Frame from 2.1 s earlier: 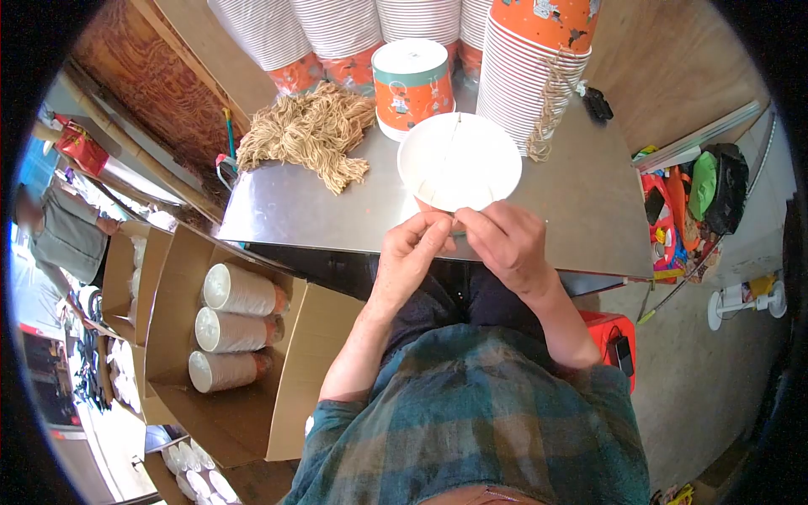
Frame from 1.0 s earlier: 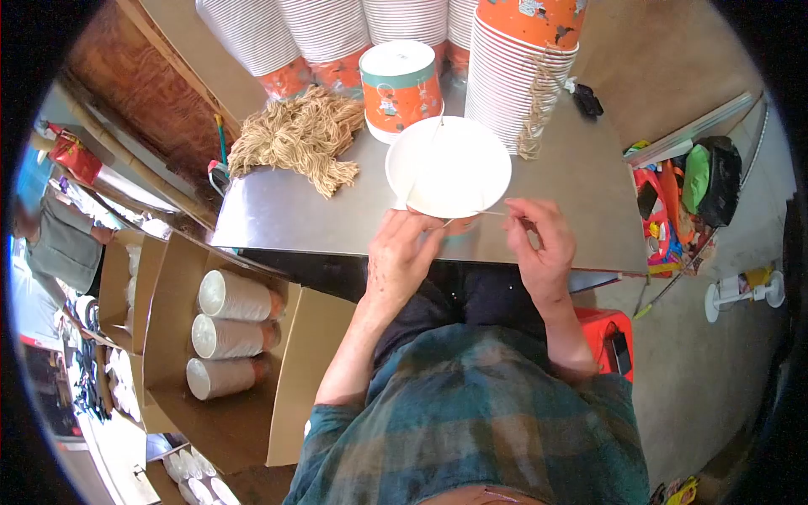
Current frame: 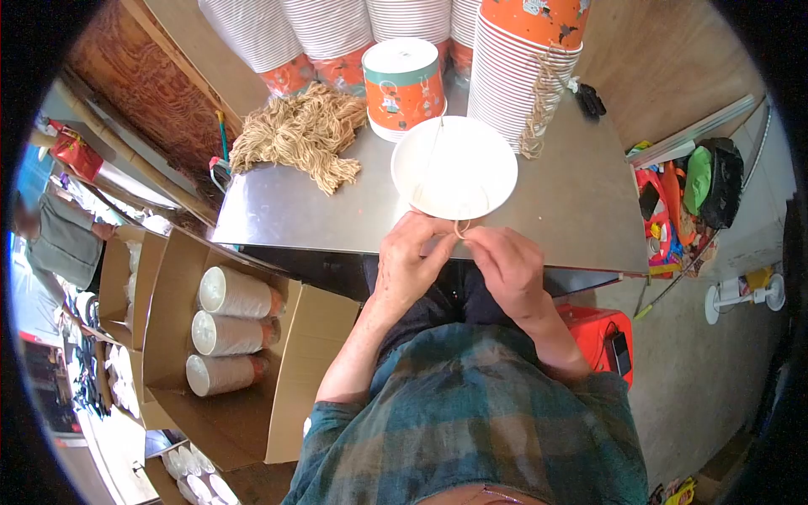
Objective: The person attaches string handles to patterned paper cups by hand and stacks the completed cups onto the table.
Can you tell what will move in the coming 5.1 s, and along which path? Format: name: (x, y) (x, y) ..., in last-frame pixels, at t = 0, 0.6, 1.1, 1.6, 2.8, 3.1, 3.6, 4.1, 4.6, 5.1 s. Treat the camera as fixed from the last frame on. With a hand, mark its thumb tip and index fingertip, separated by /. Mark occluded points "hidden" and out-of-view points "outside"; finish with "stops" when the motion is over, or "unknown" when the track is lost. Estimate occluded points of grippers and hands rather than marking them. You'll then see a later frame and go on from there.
tan twine string: (460, 231) (458, 226) (434, 201) (428, 199) (437, 229) (442, 232) (448, 235) (448, 242) stops
left hand: (450, 237)/(450, 226) (450, 238)/(447, 230) (447, 237)/(456, 222) (437, 237)/(451, 230) (432, 243)/(433, 237) (434, 247)/(438, 239) (441, 246)/(444, 239) (439, 249)/(437, 243) (433, 262)/(433, 258) (439, 268)/(435, 261)
right hand: (472, 241)/(476, 231) (468, 244)/(466, 231) (476, 204)/(457, 200) (456, 231)/(445, 231) (457, 242)/(451, 234) (454, 240)/(452, 234) (461, 244)/(458, 237) (464, 244)/(461, 234) (460, 243)/(452, 231) (471, 232)/(465, 218)

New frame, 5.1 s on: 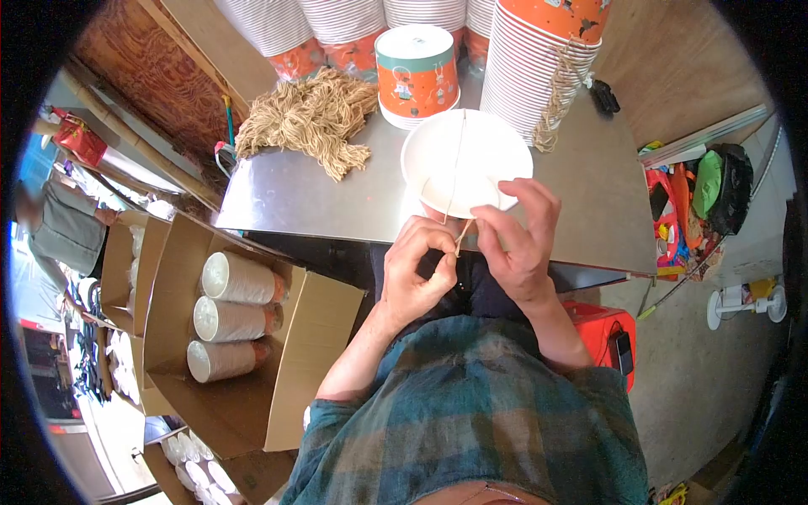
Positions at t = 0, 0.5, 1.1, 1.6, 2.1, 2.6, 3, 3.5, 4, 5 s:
orange and teal patterned paper cup: (466, 172) (466, 171) (465, 172) (465, 173) (465, 168) (459, 92) outside outside outside outside
tan twine string: (461, 235) (464, 231) (451, 226) (457, 223) (464, 212) (559, 72) outside (575, 40) (578, 45) (578, 45)
left hand: (450, 260)/(447, 253) (453, 256)/(451, 243) (410, 234)/(416, 212) (410, 200)/(402, 180) (394, 201)/(394, 189) (400, 205)/(404, 201) (405, 207)/(409, 203) (407, 210)/(411, 203) stops
right hand: (485, 224)/(480, 209) (470, 236)/(465, 229) (484, 224)/(484, 218) (478, 221)/(485, 213) (497, 214)/(496, 199) (564, 76)/(562, 70) outside (558, 58)/(550, 61) outside outside

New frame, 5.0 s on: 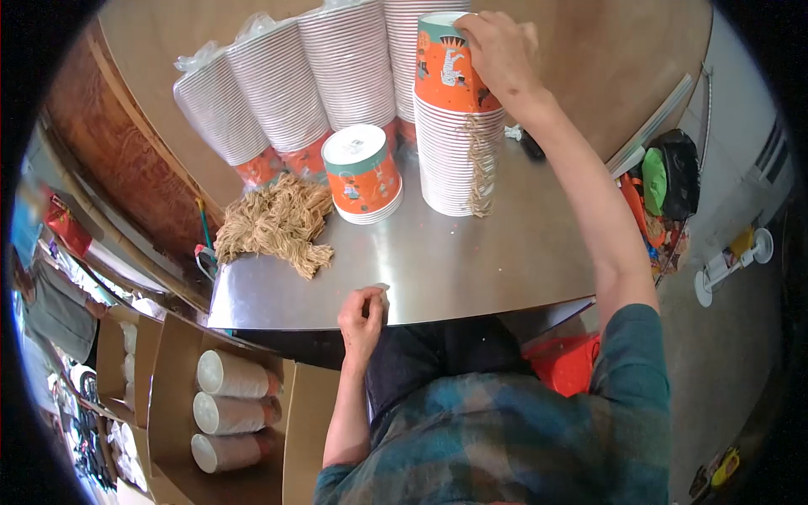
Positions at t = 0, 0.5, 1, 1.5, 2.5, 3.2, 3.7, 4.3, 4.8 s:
orange and teal patterned paper cup: (361, 169) (361, 169) (366, 171) (364, 169) (363, 165) (357, 160) (310, 76) (415, 268) (432, 260)
left hand: (375, 297)/(377, 291) (376, 298)/(378, 291) (387, 254)/(366, 221) (388, 245)/(365, 217) (389, 236)/(368, 210) (387, 229)/(366, 207) (382, 230)/(364, 214) (362, 280)/(368, 253) (328, 325)/(323, 291)
right hand: (466, 30)/(459, 26) (363, 158)/(356, 153) (371, 150)/(371, 146) (367, 158)/(368, 156) (368, 154)/(370, 152) (363, 144)/(364, 141) (367, 32)/(362, 31) (462, 314)/(454, 317) (428, 337)/(419, 336)

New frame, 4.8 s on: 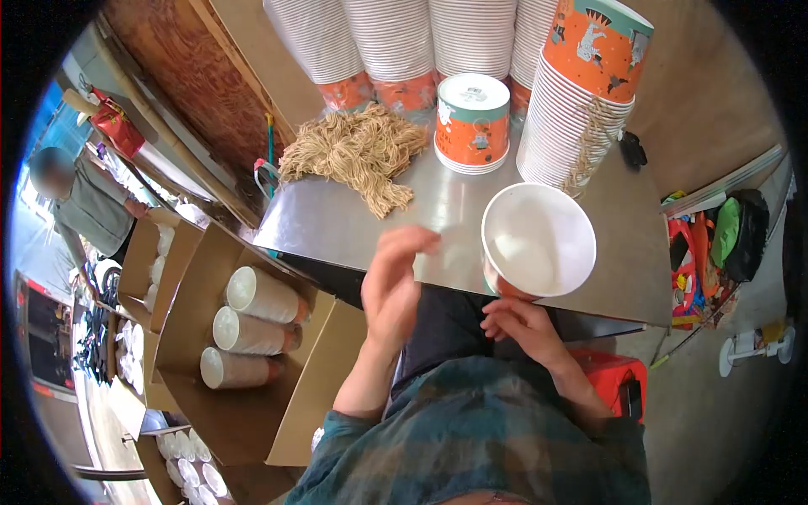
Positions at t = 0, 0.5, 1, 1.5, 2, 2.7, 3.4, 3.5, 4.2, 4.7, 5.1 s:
tan twine string: hidden hidden hidden hidden hidden (391, 193) (487, 315) (490, 322) (483, 314) (499, 327) (500, 314)
left hand: (415, 281)/(419, 240) outside (351, 140)/(346, 137) (389, 168)/(387, 167) (384, 224)/(378, 230) (394, 192)/(391, 193) (466, 311)/(479, 311) (462, 311)/(475, 311) (461, 316)/(451, 295) (492, 330)/(489, 328) (492, 319)/(490, 314)
right hand: (497, 315)/(487, 311) (487, 311)/(479, 307) (531, 305)/(522, 303) (530, 300)/(522, 298) (520, 311)/(512, 308) (515, 315)/(509, 312) (512, 331)/(495, 314) (511, 331)/(498, 310) (501, 324)/(505, 316) (508, 326)/(510, 322) (574, 282)/(570, 264)

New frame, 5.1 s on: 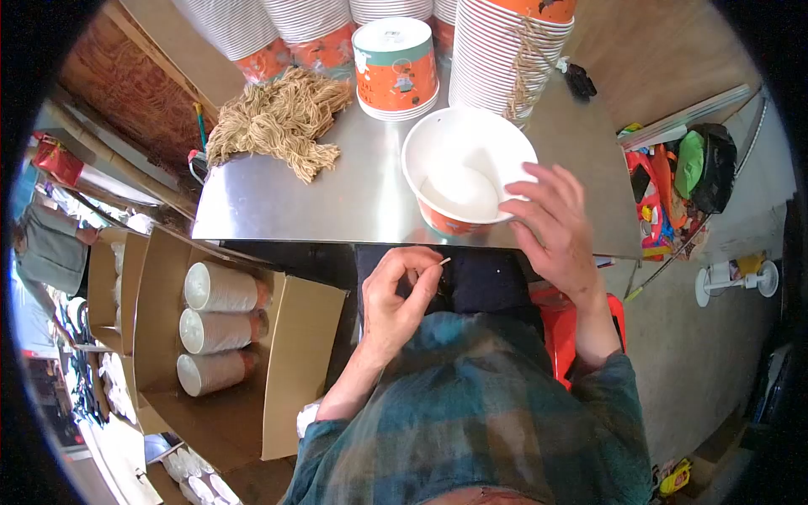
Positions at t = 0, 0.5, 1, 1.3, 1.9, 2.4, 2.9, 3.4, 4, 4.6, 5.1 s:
orange and teal patterned paper cup: (467, 173) (445, 165) (453, 167) (453, 166) (453, 165) stops
tan twine string: (443, 264) (420, 270) (430, 242) (446, 253) (441, 248) (421, 257) (423, 254) (427, 258) (421, 262) (419, 259) (424, 244)
left hand: (435, 271)/(431, 266) (409, 243)/(407, 238) (425, 249)/(419, 245) (437, 256)/(434, 249) (430, 243)/(429, 239) (413, 220)/(410, 224) (419, 215)/(414, 220) (421, 220)/(415, 221) (423, 210)/(415, 213) stops
right hand: (524, 218)/(515, 198) (468, 191)/(455, 157) (458, 225)/(447, 211) (459, 230)/(434, 212) (456, 227)/(432, 209) (454, 227)/(424, 201) (453, 226)/(422, 200) (454, 226)/(424, 202) (453, 225)/(422, 201) (434, 201)/(431, 202) (433, 200)/(430, 203)

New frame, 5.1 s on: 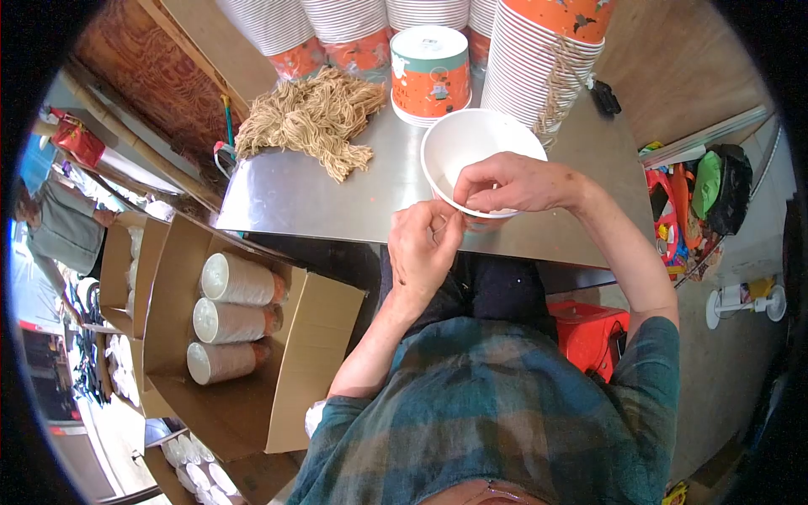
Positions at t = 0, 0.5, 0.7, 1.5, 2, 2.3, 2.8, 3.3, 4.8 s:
tan twine string: (457, 249) (465, 217) (468, 194) (453, 214) (451, 219) (441, 217) (453, 218) (457, 223) (467, 240)
left hand: (457, 216)/(448, 213) (461, 215)/(452, 215) (456, 221)/(451, 221) (452, 232)/(458, 233) (435, 227)/(437, 220) (437, 229)/(439, 220) (450, 230)/(446, 227) (448, 223)/(454, 229) (454, 247)/(458, 249)
right hand: (469, 207)/(465, 210) (471, 209)/(473, 210) (485, 157)/(487, 158) (479, 239)/(482, 233) (458, 197)/(439, 187) (445, 208)/(442, 205) (472, 209)/(471, 203) (476, 236)/(476, 226) (481, 229)/(475, 215)

